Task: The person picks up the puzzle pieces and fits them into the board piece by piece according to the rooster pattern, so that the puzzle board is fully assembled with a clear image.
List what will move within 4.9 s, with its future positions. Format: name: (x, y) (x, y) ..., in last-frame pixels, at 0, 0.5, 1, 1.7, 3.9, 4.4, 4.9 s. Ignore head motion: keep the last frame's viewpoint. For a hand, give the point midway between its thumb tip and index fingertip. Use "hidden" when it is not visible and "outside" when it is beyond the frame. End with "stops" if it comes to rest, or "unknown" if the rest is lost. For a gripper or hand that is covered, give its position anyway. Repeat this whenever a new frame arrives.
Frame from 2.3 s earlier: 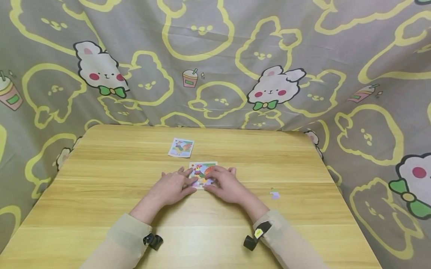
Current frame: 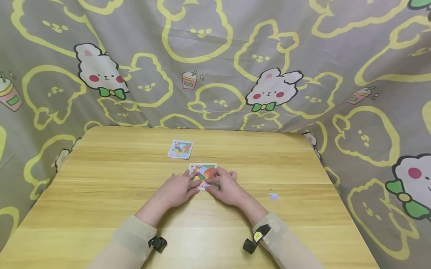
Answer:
lavender and green puzzle piece: (273, 196) (273, 196) (273, 196) hidden (271, 194) (266, 191) (252, 185)
right hand: (205, 186) (206, 186) (228, 187) (266, 194) (271, 193) (265, 191) (252, 185)

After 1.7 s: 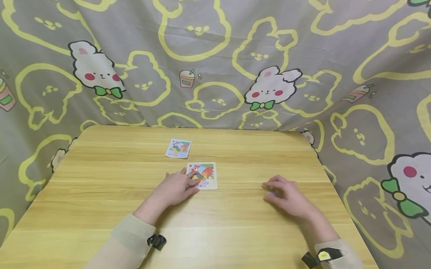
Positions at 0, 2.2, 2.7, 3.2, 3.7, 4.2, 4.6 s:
lavender and green puzzle piece: hidden (270, 193) (265, 190) (251, 184) (238, 183) (229, 180) (220, 180)
right hand: (265, 193) (270, 192) (264, 190) (250, 184) (237, 183) (228, 180) (219, 178)

